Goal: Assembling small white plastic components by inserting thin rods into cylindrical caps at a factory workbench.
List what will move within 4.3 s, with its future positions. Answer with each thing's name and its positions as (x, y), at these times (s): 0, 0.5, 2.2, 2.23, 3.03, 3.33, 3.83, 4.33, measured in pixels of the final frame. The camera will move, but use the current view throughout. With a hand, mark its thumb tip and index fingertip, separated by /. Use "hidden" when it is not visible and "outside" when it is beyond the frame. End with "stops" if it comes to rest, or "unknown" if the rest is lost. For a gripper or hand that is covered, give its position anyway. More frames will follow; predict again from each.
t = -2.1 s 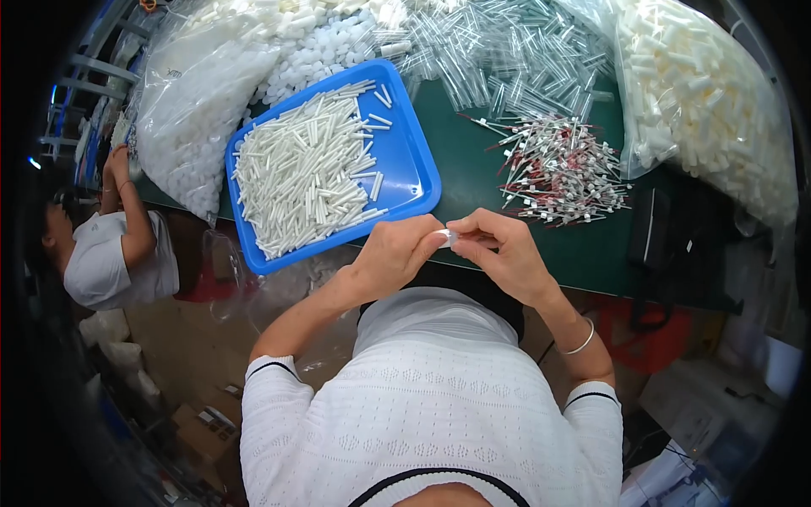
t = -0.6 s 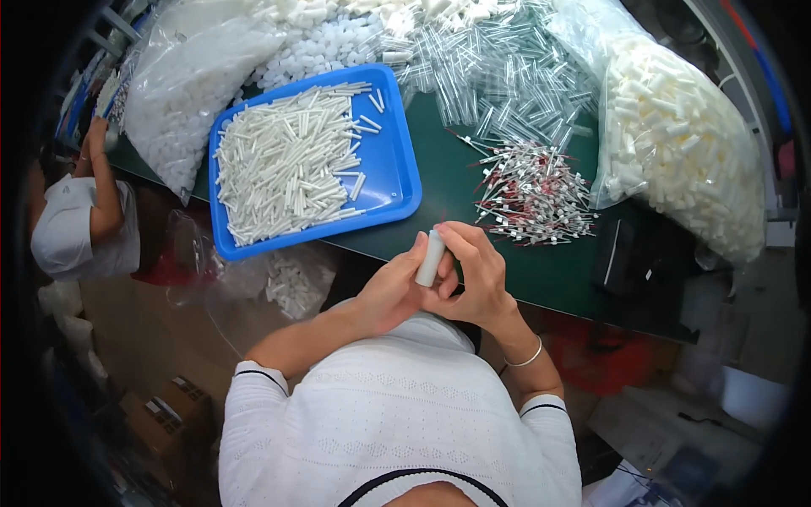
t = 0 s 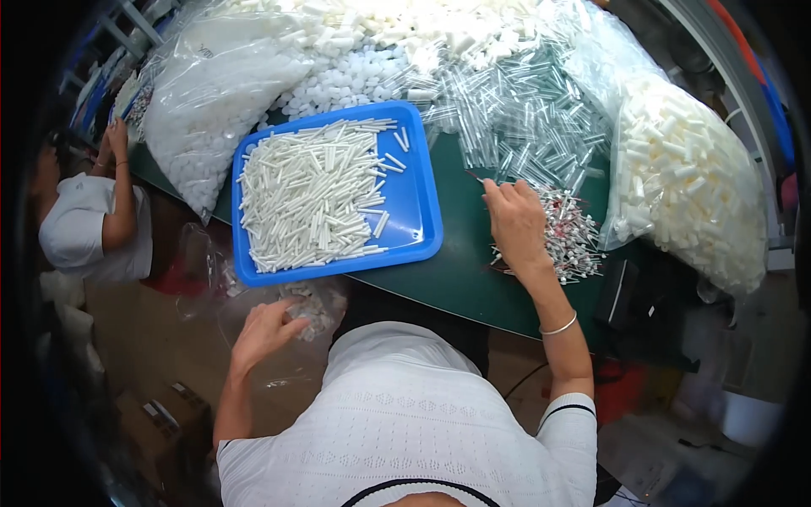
thin rod with red wires: (485, 183) (487, 186) (459, 269) (460, 269) (453, 274) (460, 269) (453, 260) hidden
translucent white round cap: hidden hidden (426, 245) (427, 245) (419, 254) (427, 252) (442, 256) (447, 254)
left hand: (305, 321)/(302, 307) (377, 119)/(376, 118) (415, 244)/(432, 230) (416, 244)/(433, 230) (408, 257)/(422, 239) (416, 254)/(428, 235) (435, 267)/(442, 246) (433, 264)/(445, 243)
right hand: (488, 202)/(489, 187) (493, 187)/(497, 184) (462, 273)/(466, 276) (462, 274)/(466, 276) (456, 279)/(461, 280) (462, 275)/(467, 279) (449, 264)/(449, 258) (453, 268)/(441, 255)

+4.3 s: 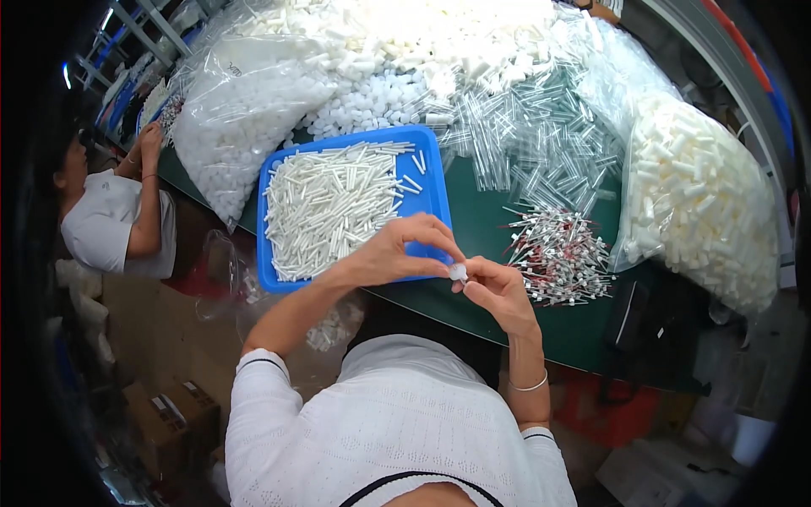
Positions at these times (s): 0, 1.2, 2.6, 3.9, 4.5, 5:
thin rod with red wires: hidden (481, 252) (462, 263) hidden hidden hidden
translucent white round cap: (457, 271) (500, 244) (472, 262) (514, 253) (486, 263) (480, 265)
thin white sleeve: hidden (455, 258) (449, 261) (489, 252) (464, 259) hidden
left hand: (444, 280)/(456, 261) (449, 266)/(458, 257) (452, 269)/(457, 255) (427, 96)/(421, 84) (436, 267)/(446, 251) (432, 264)/(444, 249)
right hand: (463, 285)/(453, 272) (500, 255)/(502, 234) (469, 269)/(473, 255) (514, 260)/(510, 242) (495, 266)/(484, 251) (487, 270)/(478, 253)

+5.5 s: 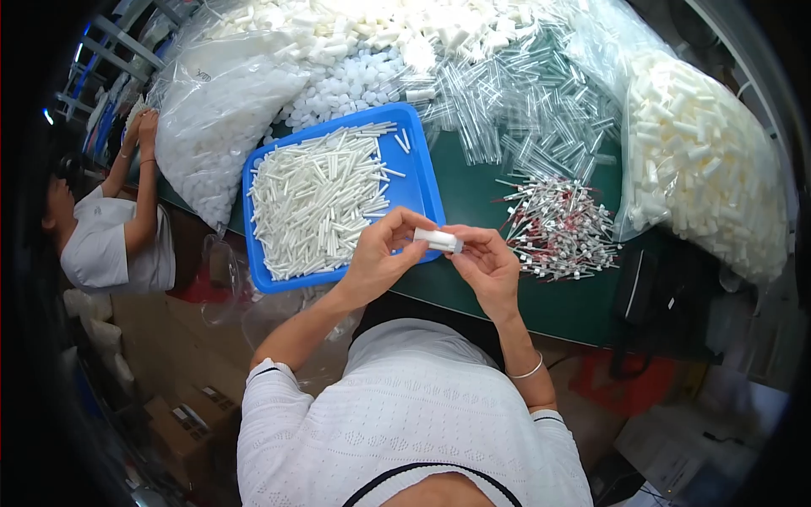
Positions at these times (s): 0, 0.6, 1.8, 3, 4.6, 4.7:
translucent white round cap: (457, 245) hidden (460, 285) (453, 299) hidden hidden
white foam cylinder: (435, 240) (472, 224) (445, 284) (439, 313) hidden hidden
clear plastic tube: hidden (445, 128) (440, 283) (439, 313) hidden hidden
left hand: (425, 246)/(428, 225) (442, 145)/(444, 125) (444, 284)/(452, 283) (442, 299)/(443, 330) (358, 95)/(351, 94) (356, 95)/(350, 94)
right hand: (455, 256)/(457, 233) (475, 235)/(481, 220) (464, 292)/(459, 278) (455, 307)/(450, 298) (505, 234)/(497, 229) (501, 238)/(495, 234)

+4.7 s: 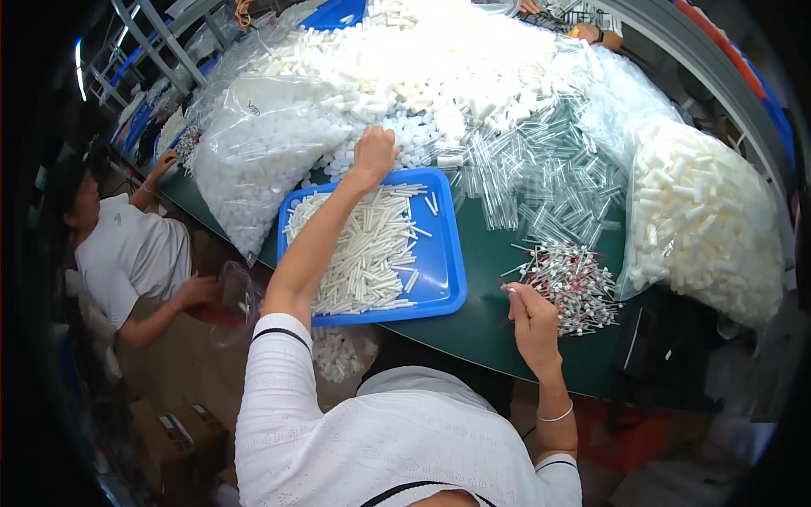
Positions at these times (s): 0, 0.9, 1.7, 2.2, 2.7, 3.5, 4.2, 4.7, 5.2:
thin rod with red wires: (512, 289) (481, 318) (467, 314) (474, 315) (480, 316) (488, 284) (500, 275) (483, 283) hidden
translucent white round cap: hidden (456, 295) (458, 309) (460, 313) (488, 303) (501, 277) (517, 271) (497, 281) (504, 286)
thin white sleeve: (428, 204) (428, 204) (428, 204) (428, 204) (433, 203) (430, 230) (461, 274) (447, 282) (465, 290)
left hand: (396, 149)/(390, 146) (443, 294)/(462, 280) (449, 313)/(459, 294) (457, 322)/(463, 304) (425, 200)/(428, 198) (420, 223)/(422, 222) (454, 277)/(459, 267) (460, 286)/(464, 281) (459, 299)/(467, 280)
right hand: (516, 292)/(510, 288) (485, 319)/(485, 326) (469, 318)/(470, 321) (465, 314)/(456, 309) (494, 299)/(486, 295) (511, 276)/(502, 268) (526, 274)/(516, 260) (501, 283)/(497, 271) (480, 283)/(479, 289)

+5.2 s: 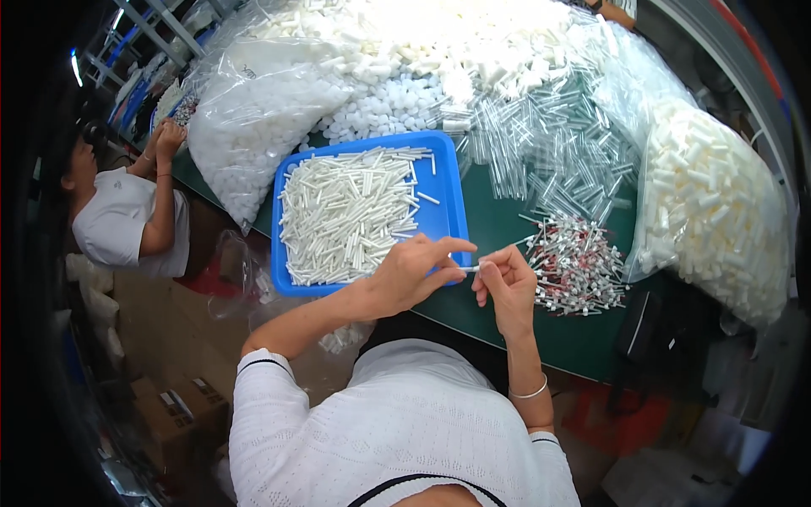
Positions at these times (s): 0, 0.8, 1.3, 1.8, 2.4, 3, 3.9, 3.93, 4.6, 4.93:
translucent white round cap: (508, 265) (517, 271) (508, 271) (513, 271) (481, 264) (478, 279) hidden hidden hidden hidden
thin white sleeve: (466, 269) (499, 260) (488, 262) (490, 266) (453, 260) (455, 284) hidden hidden hidden hidden
white foam cylinder: hidden hidden hidden hidden (450, 271) (451, 272) (511, 252) (513, 250) (500, 258) (504, 265)
left hand: (459, 278)/(468, 258) (369, 84)/(369, 83) (370, 75)/(372, 75) (399, 74)/(401, 72) (439, 274)/(446, 257) (437, 278)/(447, 266) outside outside (447, 111)/(436, 96) (433, 106)/(429, 105)
right hand: (482, 261)/(481, 267) (519, 270)/(512, 262) (511, 273)/(505, 264) (517, 272)/(507, 260) (486, 262)/(470, 251) (485, 279)/(470, 263) (514, 263)/(519, 248) (517, 262)/(522, 248) (508, 268)/(505, 249) (504, 274)/(507, 254)

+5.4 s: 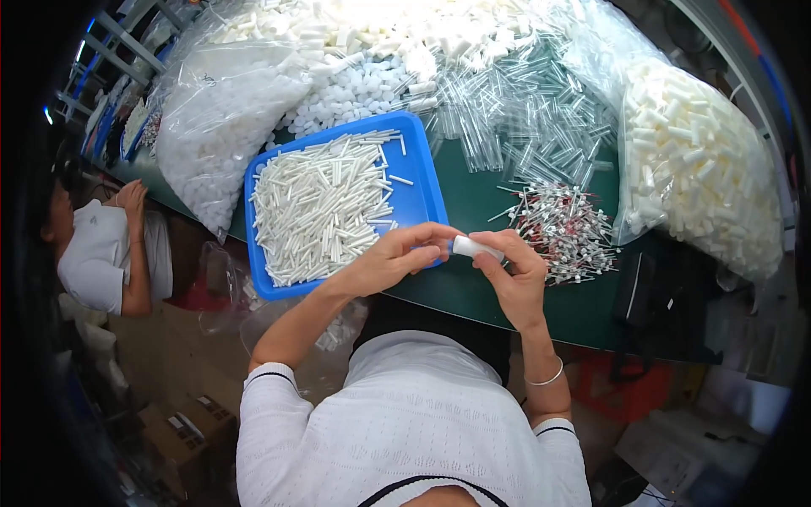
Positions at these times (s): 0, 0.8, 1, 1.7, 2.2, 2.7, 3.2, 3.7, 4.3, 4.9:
translucent white round cap: (503, 259) (458, 278) (456, 280) (454, 280) (450, 283) (443, 278) (458, 287) hidden hidden hidden
white foam cylinder: (473, 248) (444, 278) (447, 280) (433, 281) (434, 284) (435, 300) (453, 310) hidden hidden hidden
clear plastic tube: (444, 247) (440, 277) (444, 280) (433, 281) (434, 284) (435, 300) (453, 310) (324, 318) hidden hidden
thin rod with red wires: hidden (510, 209) (510, 209) (510, 209) (510, 209) (510, 209) (510, 209) (506, 210) (494, 235) (513, 222)
left hand: (439, 249)/(460, 237) (440, 272)/(446, 278) (443, 281)/(441, 279) (443, 291)/(443, 272) (440, 297)/(440, 278) (428, 276)/(454, 304) (443, 283)/(467, 313) (334, 321)/(331, 310) (480, 251)/(492, 262) (371, 85)/(369, 84)
right hand: (476, 256)/(476, 237) (462, 282)/(459, 271) (459, 285)/(454, 273) (457, 288)/(451, 270) (452, 289)/(446, 275) (456, 324)/(468, 272) (452, 320)/(462, 283) (517, 222)/(511, 213) (505, 248)/(498, 232) (509, 237)/(501, 244)

